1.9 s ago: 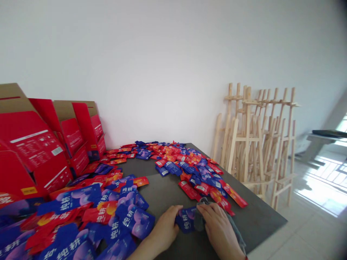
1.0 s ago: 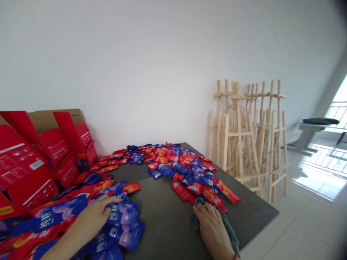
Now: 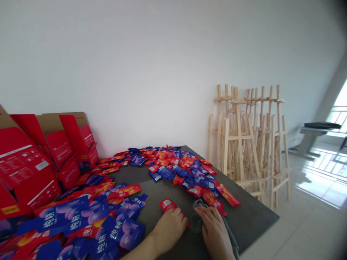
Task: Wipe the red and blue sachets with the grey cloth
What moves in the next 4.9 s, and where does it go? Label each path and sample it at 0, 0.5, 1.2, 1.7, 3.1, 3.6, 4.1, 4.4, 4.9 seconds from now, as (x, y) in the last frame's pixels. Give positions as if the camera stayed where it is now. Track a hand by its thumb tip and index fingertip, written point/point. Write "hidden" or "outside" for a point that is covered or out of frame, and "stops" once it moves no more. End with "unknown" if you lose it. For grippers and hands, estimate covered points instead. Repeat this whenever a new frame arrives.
grey cloth: (216, 220) (215, 223) (207, 231) (215, 222) (210, 231) (203, 219) (210, 232) (215, 225) (210, 227)
red sachet: (170, 208) (175, 219) (166, 234) (177, 234) (175, 234) (177, 217) (172, 228) (178, 226) (170, 229)
left hand: (184, 226)/(184, 227) (165, 213)/(164, 213) (165, 227)/(164, 246) (157, 236)/(162, 229) (157, 235)/(161, 233) (160, 226)/(164, 228) (163, 234)/(165, 241) stops
right hand: (207, 224)/(194, 210) (205, 226)/(192, 212) (174, 234)/(164, 227) (202, 226)/(191, 223) (193, 248)/(184, 243) (212, 229)/(197, 212) (179, 236)/(172, 229) (200, 228)/(188, 220) (179, 227)/(173, 224)

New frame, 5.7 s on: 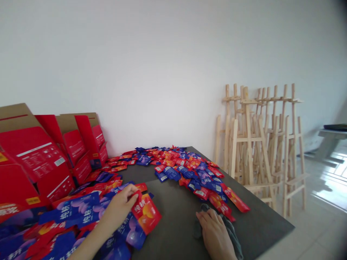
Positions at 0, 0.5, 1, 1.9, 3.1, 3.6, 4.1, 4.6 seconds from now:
grey cloth: (221, 224) (222, 226) (222, 223) (222, 228) (218, 232) (217, 232) (220, 237) (222, 236)
red sachet: (145, 212) (133, 204) (132, 207) stops
red sachet: (221, 207) (221, 207) (221, 207) (221, 207) (202, 212) (185, 215) (173, 255) (173, 253)
blue sachet: hidden hidden hidden hidden (159, 221) (159, 221) (159, 221) (168, 206)
red sachet: hidden hidden hidden hidden (176, 201) (178, 205) (180, 210) (187, 198)
left hand: (138, 195)/(137, 198) (137, 211)/(140, 203) (202, 194)/(202, 181) (210, 198)/(210, 196) (204, 218)/(208, 201) (186, 220)/(188, 220) outside (184, 244)/(191, 209)
right hand: (206, 224)/(195, 215) (199, 223)/(192, 215) (198, 224)/(191, 217) (198, 247)/(188, 238) (205, 259)/(192, 256) outside/(192, 254) (201, 249)/(185, 238) (203, 235)/(192, 224)

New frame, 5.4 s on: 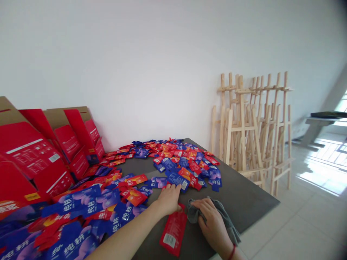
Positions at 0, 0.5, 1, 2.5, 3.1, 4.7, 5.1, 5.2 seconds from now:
grey cloth: (220, 213) (220, 213) (219, 213) (209, 215) (219, 209) (221, 205) stops
red sachet: (175, 230) (175, 230) (176, 231) (171, 232) (183, 224) hidden (114, 221) (114, 221)
left hand: (180, 216)/(180, 189) (174, 200)/(172, 189) (182, 218)/(181, 204) (171, 232)/(169, 238) (169, 227)/(168, 234) unknown
right hand: (202, 218)/(190, 207) (201, 218)/(189, 207) (202, 217)/(190, 207) (180, 231)/(171, 228) (201, 221)/(190, 214) (204, 211)/(194, 206) stops

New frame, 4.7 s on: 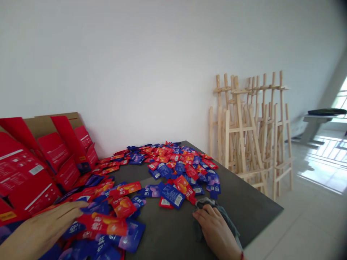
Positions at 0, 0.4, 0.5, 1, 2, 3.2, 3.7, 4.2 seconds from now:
grey cloth: (220, 215) (219, 215) (219, 214) (220, 215) (217, 213) (211, 226) (210, 216) (216, 226)
blue sachet: (152, 191) (152, 191) (155, 190) (155, 184) (172, 223) (173, 234) (185, 232) (180, 254)
right hand: (202, 222)/(191, 216) (199, 222)/(191, 217) (200, 222)/(191, 217) (204, 223)/(191, 216) (196, 208)/(186, 202) (187, 252)/(179, 250) (214, 222)/(198, 208) (191, 243)/(182, 238)

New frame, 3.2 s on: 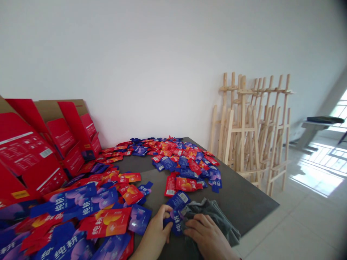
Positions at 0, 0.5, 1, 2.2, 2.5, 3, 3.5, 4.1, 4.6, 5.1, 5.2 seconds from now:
grey cloth: (213, 215) (212, 207) (217, 215) (222, 213) (223, 214) (222, 212) (223, 212) (213, 216) (218, 209) (216, 214) (218, 213)
blue sachet: (177, 220) (190, 219) (184, 238) (117, 204) (111, 206) (97, 209) stops
blue sachet: (178, 202) (178, 202) (178, 202) (178, 202) (178, 202) (177, 206) (183, 211) (174, 224) (182, 220) stops
left hand: (171, 224)/(172, 213) (170, 225)/(175, 226) (177, 242)/(178, 244) (102, 199)/(103, 203) unknown
right hand: (190, 237)/(183, 235) (216, 212)/(202, 199) (194, 229)/(185, 224) (205, 222)/(192, 213) (206, 222)/(192, 214) (207, 224)/(193, 214) (211, 221)/(197, 207) (182, 222)/(173, 218) (207, 218)/(193, 209) (196, 236)/(186, 234) (205, 232)/(191, 227)

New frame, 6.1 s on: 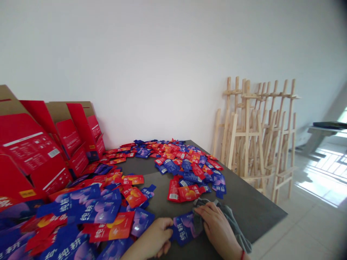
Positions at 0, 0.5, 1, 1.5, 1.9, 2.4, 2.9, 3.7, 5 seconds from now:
blue sachet: (185, 227) (128, 200) (117, 205) (103, 210) stops
red sachet: (174, 190) (174, 190) (174, 190) (177, 204) (182, 228) (184, 230) (187, 228) (188, 226) (189, 229)
left hand: (176, 233)/(180, 234) (116, 200)/(117, 202) unknown
right hand: (207, 222)/(192, 211) (209, 223)/(196, 211) (207, 222)/(194, 211) (208, 223)/(195, 212) (208, 223)/(195, 211) (208, 223)/(195, 211) (208, 222)/(195, 211) (209, 222)/(195, 211) (207, 227)/(190, 224)

